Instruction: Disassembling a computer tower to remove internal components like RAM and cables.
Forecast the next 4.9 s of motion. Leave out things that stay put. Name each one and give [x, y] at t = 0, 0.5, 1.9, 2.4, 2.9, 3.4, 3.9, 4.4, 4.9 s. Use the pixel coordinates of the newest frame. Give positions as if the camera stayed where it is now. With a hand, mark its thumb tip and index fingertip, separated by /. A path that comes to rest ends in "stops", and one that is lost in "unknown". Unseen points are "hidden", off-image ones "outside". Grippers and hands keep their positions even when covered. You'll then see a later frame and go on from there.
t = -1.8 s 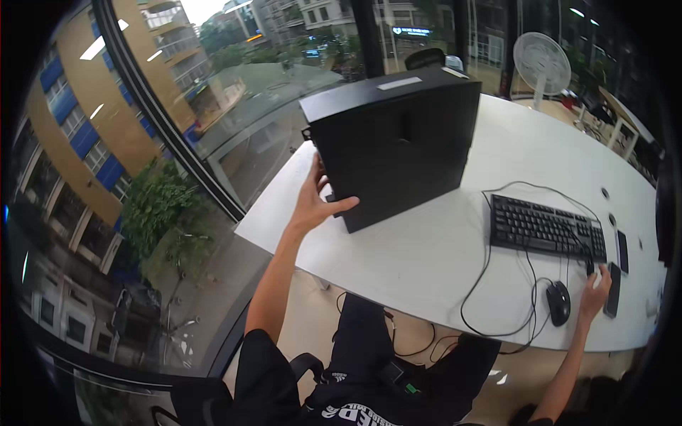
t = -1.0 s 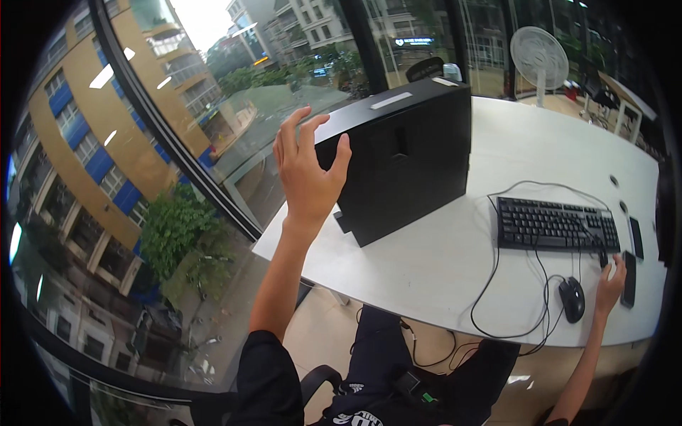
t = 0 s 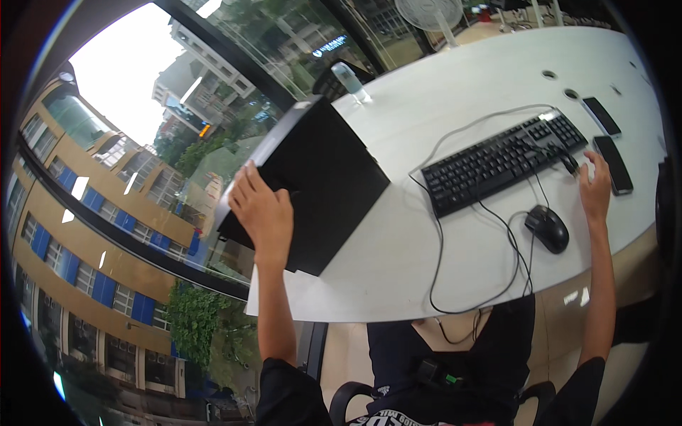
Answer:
black computer tower: [302, 183] [302, 188] [304, 192] [306, 189] [305, 200] stops
computer side panel: [318, 192] [318, 192] [318, 192] [323, 194] [330, 200] [385, 255] [395, 255] [381, 242] [387, 247]
black wired keyboard: [505, 161] [505, 161] [487, 110] [493, 108] stops
black wired mouse: [548, 228] [548, 228] [515, 131] [516, 133] [525, 136] stops
left hand: [275, 190]/[248, 164] [266, 188]/[246, 163] [278, 191]/[257, 168] [286, 193]/[262, 166] [302, 209]/[279, 177] [397, 293]/[407, 245] [411, 306]/[433, 260] [374, 284]/[382, 244] [400, 289]/[408, 252]
right hand: [586, 165]/[587, 153] [549, 215]/[558, 185] [512, 132]/[515, 107] [511, 130]/[514, 110] [448, 208]/[440, 169] [505, 148]/[509, 122] [490, 169]/[493, 130] [465, 207]/[454, 186] [510, 154]/[503, 142]

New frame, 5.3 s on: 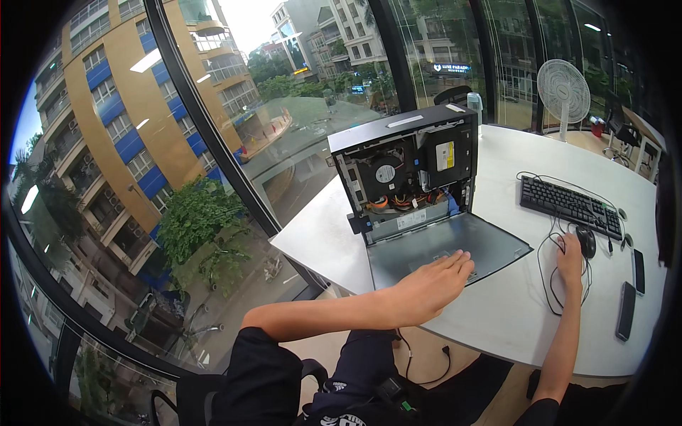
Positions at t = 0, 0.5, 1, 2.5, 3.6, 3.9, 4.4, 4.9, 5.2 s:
computer side panel: [442, 253] [445, 261] [445, 276] [439, 282] [442, 288] stops
slim optical drive: [445, 155] [445, 155] [445, 155] [445, 155] [443, 157] [440, 158] [460, 209] [456, 253] [455, 256]
left hand: [440, 287]/[465, 263] [441, 294]/[467, 270] [437, 327]/[464, 298] [461, 331]/[464, 311] [420, 161]/[409, 161] [414, 162]/[405, 165] [418, 213]/[408, 214] [417, 267]/[412, 267] [418, 277]/[420, 259]
right hand: [560, 251]/[561, 238] [561, 256]/[563, 244] [557, 252]/[560, 240] [544, 253]/[560, 234] stops

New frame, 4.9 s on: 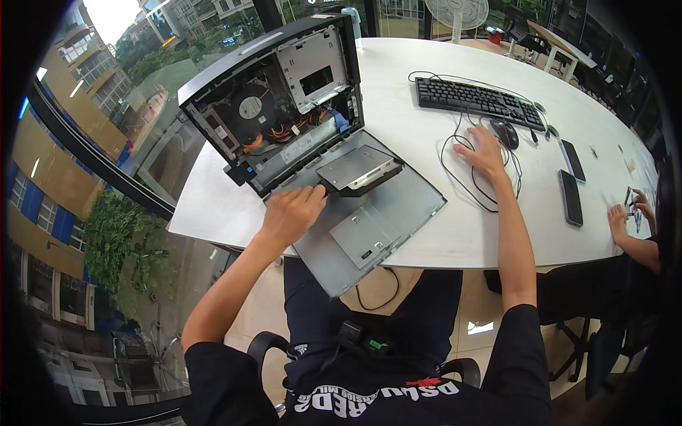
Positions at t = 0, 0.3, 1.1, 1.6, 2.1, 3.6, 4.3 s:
slim optical drive: [359, 170] [360, 173] [379, 169] [414, 198] stops
metal drive cage with blue latch: [313, 70] [313, 70] [313, 70] [313, 70] [313, 70] [365, 84] [386, 169]
left hand: [321, 198]/[315, 199] [326, 208]/[321, 188] [365, 183]/[373, 138] [385, 202]/[420, 172] [397, 206]/[428, 170] [378, 136]/[361, 125] [390, 159]/[380, 167]

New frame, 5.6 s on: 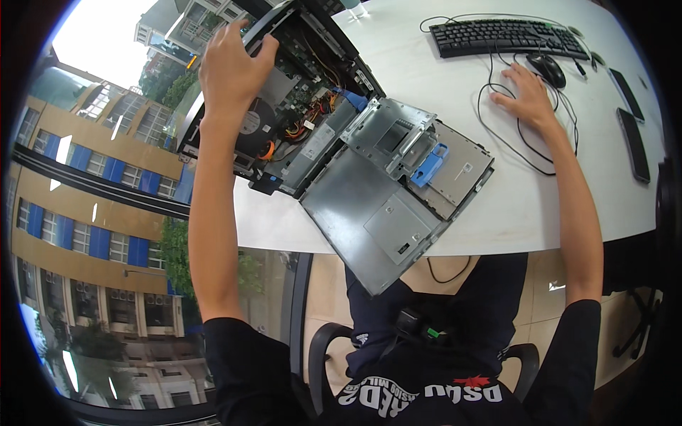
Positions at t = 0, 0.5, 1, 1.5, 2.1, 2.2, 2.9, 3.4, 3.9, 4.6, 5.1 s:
left hand: [267, 35]/[245, 25] [254, 40]/[247, 29] [260, 35]/[259, 21] [273, 17]/[265, 11] [272, 21]/[267, 16] [269, 20]/[264, 15] [266, 19]/[261, 15] [266, 19]/[260, 14] [267, 21]/[260, 14] [269, 18]/[262, 12] [272, 19]/[266, 13]
right hand: [496, 97]/[507, 73] [495, 101]/[506, 77] [501, 98]/[511, 74] [374, 123]/[363, 86] [342, 142]/[328, 91] [341, 141]/[328, 90] [328, 136]/[332, 92] [336, 126]/[336, 91] [342, 125]/[332, 89] stops

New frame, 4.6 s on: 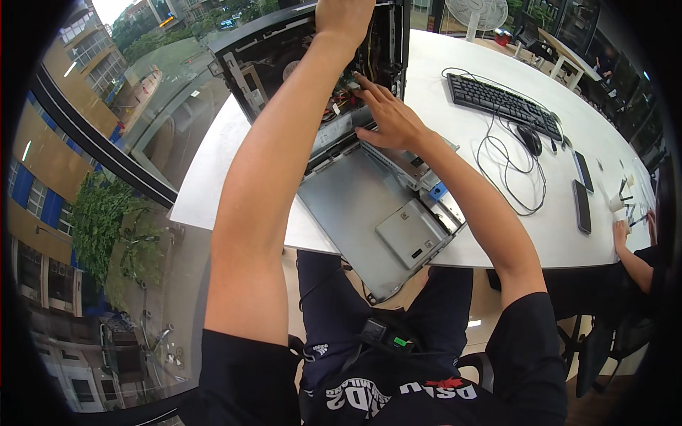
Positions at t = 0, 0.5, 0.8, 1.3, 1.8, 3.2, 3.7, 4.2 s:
black computer tower: [314, 79] [314, 83] [318, 82] [320, 84] [319, 82] hidden [312, 100] [315, 101]
RAM stick: hidden hidden hidden hidden [355, 49] [468, 142] [470, 146] [473, 148]
left hand: outside outside outside outside/[341, 9] outside unknown
right hand: [359, 128]/[357, 89] [357, 128]/[358, 92] [358, 126]/[358, 89] [359, 56]/[366, 55] [353, 48]/[363, 49] [468, 145]/[466, 150] [468, 149]/[465, 150] [467, 152]/[466, 151]

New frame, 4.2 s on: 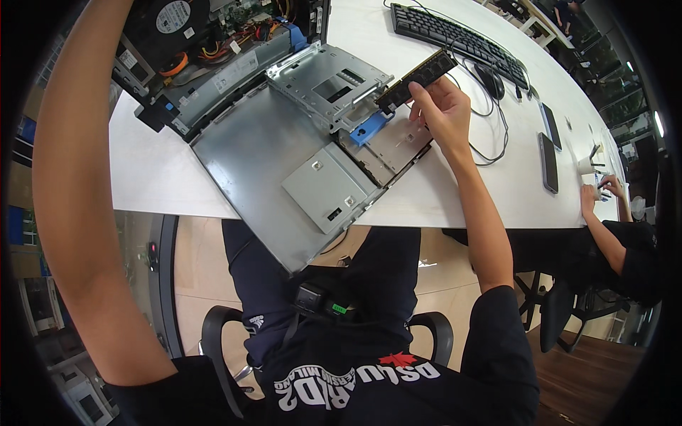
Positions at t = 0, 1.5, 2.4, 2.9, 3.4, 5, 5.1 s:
black computer tower: [213, 40] [215, 34] [213, 29] [219, 10] [217, 11] [212, 19] [206, 23]
RAM stick: [417, 82] [422, 74] [406, 73] [421, 75] [416, 73] stops
right hand: [409, 86]/[407, 85] [433, 73]/[421, 84] [410, 75]/[395, 79] [431, 77]/[420, 85] [424, 76]/[413, 82] stops

